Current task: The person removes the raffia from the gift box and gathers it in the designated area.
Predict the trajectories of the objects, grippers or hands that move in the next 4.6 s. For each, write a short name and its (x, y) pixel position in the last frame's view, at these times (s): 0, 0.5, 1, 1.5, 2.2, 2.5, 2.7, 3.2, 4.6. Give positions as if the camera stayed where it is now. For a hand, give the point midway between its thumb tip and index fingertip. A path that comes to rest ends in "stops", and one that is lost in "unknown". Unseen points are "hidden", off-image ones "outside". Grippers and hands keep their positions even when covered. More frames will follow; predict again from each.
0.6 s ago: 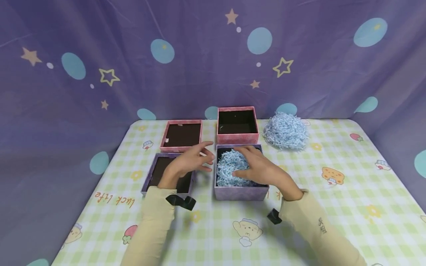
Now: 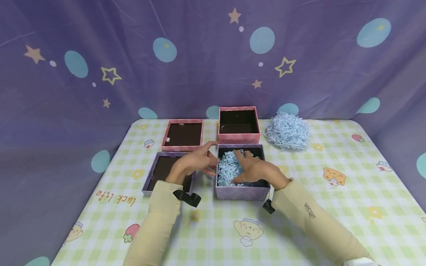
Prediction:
light blue shredded raffia bundle: (230, 169) (230, 171) (233, 170) (239, 165) (249, 145) (264, 139) (272, 139) (297, 143) (315, 171)
right hand: (228, 164) (223, 169) (227, 165) (231, 155) (252, 132) (266, 128) (275, 126) (303, 130) (311, 162)

